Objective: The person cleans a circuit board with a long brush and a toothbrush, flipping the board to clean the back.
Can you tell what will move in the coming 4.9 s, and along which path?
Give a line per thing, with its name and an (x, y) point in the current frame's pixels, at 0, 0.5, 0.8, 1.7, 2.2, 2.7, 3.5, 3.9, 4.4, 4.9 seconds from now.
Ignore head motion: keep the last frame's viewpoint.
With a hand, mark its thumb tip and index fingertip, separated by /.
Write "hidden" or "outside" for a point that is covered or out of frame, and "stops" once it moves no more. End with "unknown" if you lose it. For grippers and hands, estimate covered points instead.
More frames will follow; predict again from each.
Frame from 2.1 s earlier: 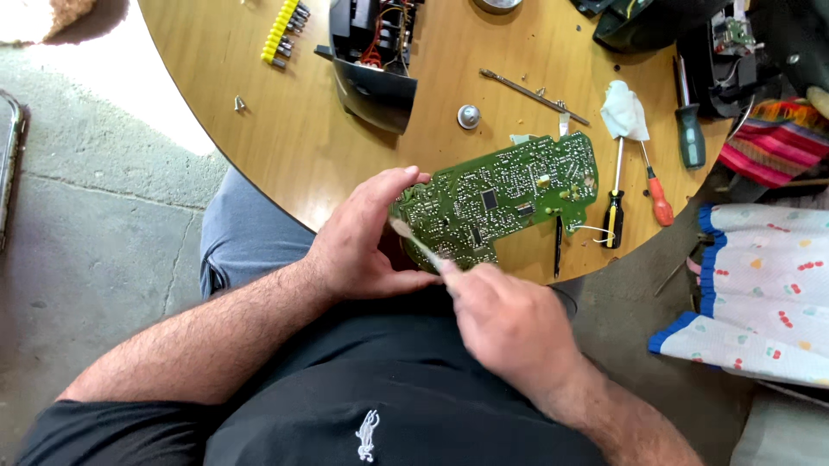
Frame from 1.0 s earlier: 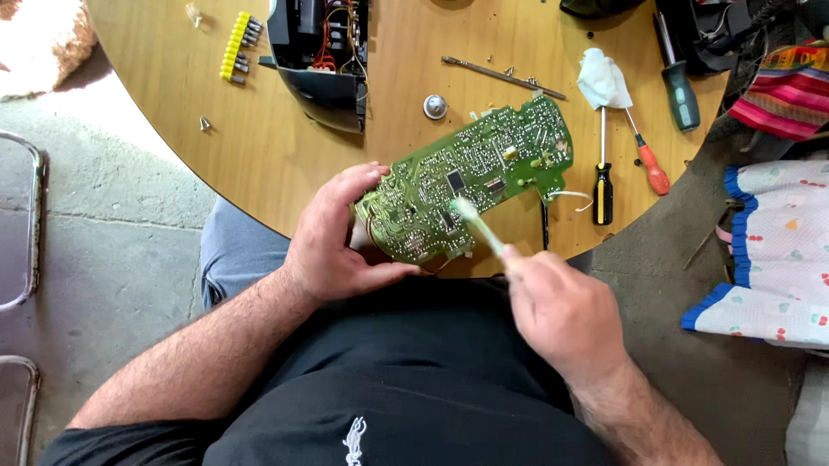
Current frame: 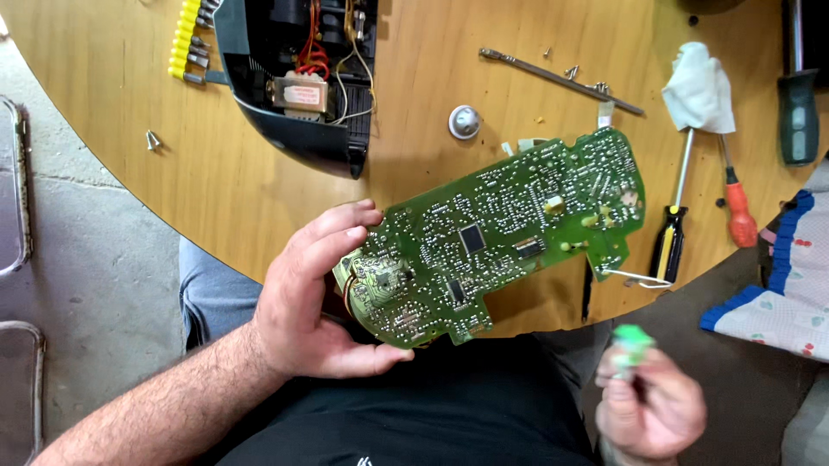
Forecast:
green and brown circuit board: (483, 237) (482, 250) (483, 254) (482, 257) (475, 264) (477, 270) stops
green and white toothbrush: (626, 359) (556, 313) (553, 323) (517, 323) (495, 306) (517, 276) (481, 279) (518, 262) (556, 265) (573, 276)
left hand: (407, 359)/(359, 233) (409, 363)/(364, 242) (414, 366)/(369, 251) (413, 361)/(369, 253) (412, 367)/(368, 259) (413, 367)/(371, 263) (412, 374)/(369, 270) (416, 373)/(371, 274) (417, 373)/(374, 268) (416, 375)/(373, 267)
right hand: (623, 381)/(629, 361) (583, 345)/(580, 326) (586, 350)/(586, 357) (543, 352)/(544, 346) (539, 333)/(536, 308) (554, 312)/(559, 276) (526, 314)/(520, 273) (533, 313)/(524, 278) (585, 308)/(586, 265) (604, 316)/(607, 274)

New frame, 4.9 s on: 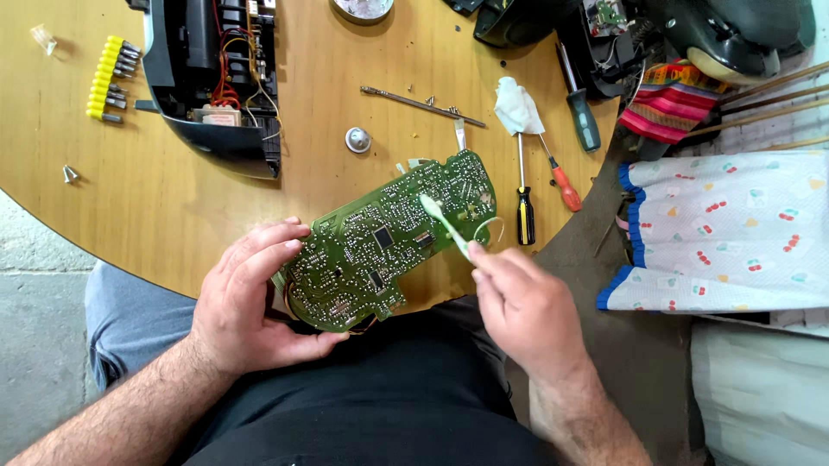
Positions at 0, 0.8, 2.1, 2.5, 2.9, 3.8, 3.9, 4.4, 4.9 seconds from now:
green and white toothbrush: (460, 242) (494, 243) (477, 274) (549, 255) (567, 286) (479, 227) (485, 222) (481, 219) (467, 220)
right hand: (487, 267)/(482, 235) (505, 275)/(501, 249) (492, 301)/(486, 279) (544, 284)/(545, 262) (555, 301)/(570, 280) (508, 242)/(506, 222) (502, 247)/(496, 231) (496, 246)/(491, 225) (495, 239)/(485, 228)

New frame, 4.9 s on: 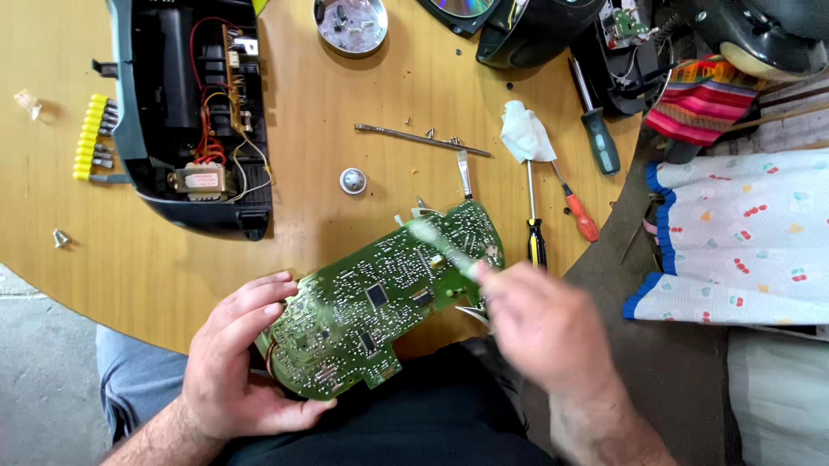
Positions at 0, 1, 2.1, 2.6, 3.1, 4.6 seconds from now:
green and brown circuit board: (381, 298) (389, 308) (364, 323) (355, 317) (358, 310) (366, 318)
green and white toothbrush: (465, 264) (559, 266) (523, 273) (493, 277) (477, 283) (517, 327)
left hand: (331, 404)/(275, 306) (325, 423)/(274, 328) (254, 364)/(269, 324) (287, 404)/(242, 262) (297, 371)/(237, 266) (319, 357)/(287, 315)
right hand: (496, 286)/(485, 273) (529, 286)/(510, 278) (495, 299)/(493, 290) (486, 309)/(471, 285) (480, 314)/(476, 285) (507, 331)/(504, 316)

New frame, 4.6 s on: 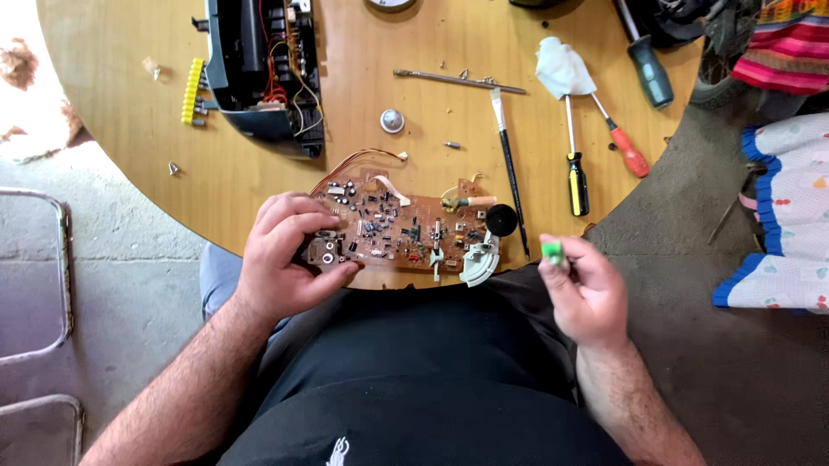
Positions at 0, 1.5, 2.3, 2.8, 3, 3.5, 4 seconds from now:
green and white toothbrush: (554, 256) (502, 306) (460, 304) (456, 302) (458, 302) (464, 303) (456, 271)
right hand: (544, 261)/(541, 247) (493, 286)/(493, 268) (462, 298)/(451, 255) (458, 296)/(449, 253) (457, 297)/(448, 252) (464, 302)/(457, 255) (475, 302)/(466, 273)

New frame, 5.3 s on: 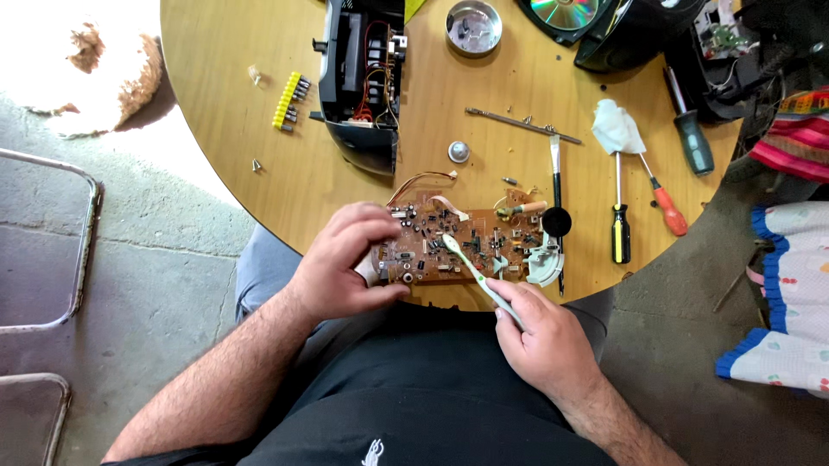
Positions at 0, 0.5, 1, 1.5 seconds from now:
green and white toothbrush: (483, 281) (475, 277) (460, 269) (498, 270)
left hand: (409, 296)/(394, 219) (412, 282)/(396, 255) (413, 281)/(391, 263) (415, 280)/(392, 262)
right hand: (500, 310)/(488, 279) (492, 308)/(478, 285) (484, 295)/(466, 278) (518, 298)/(500, 279)

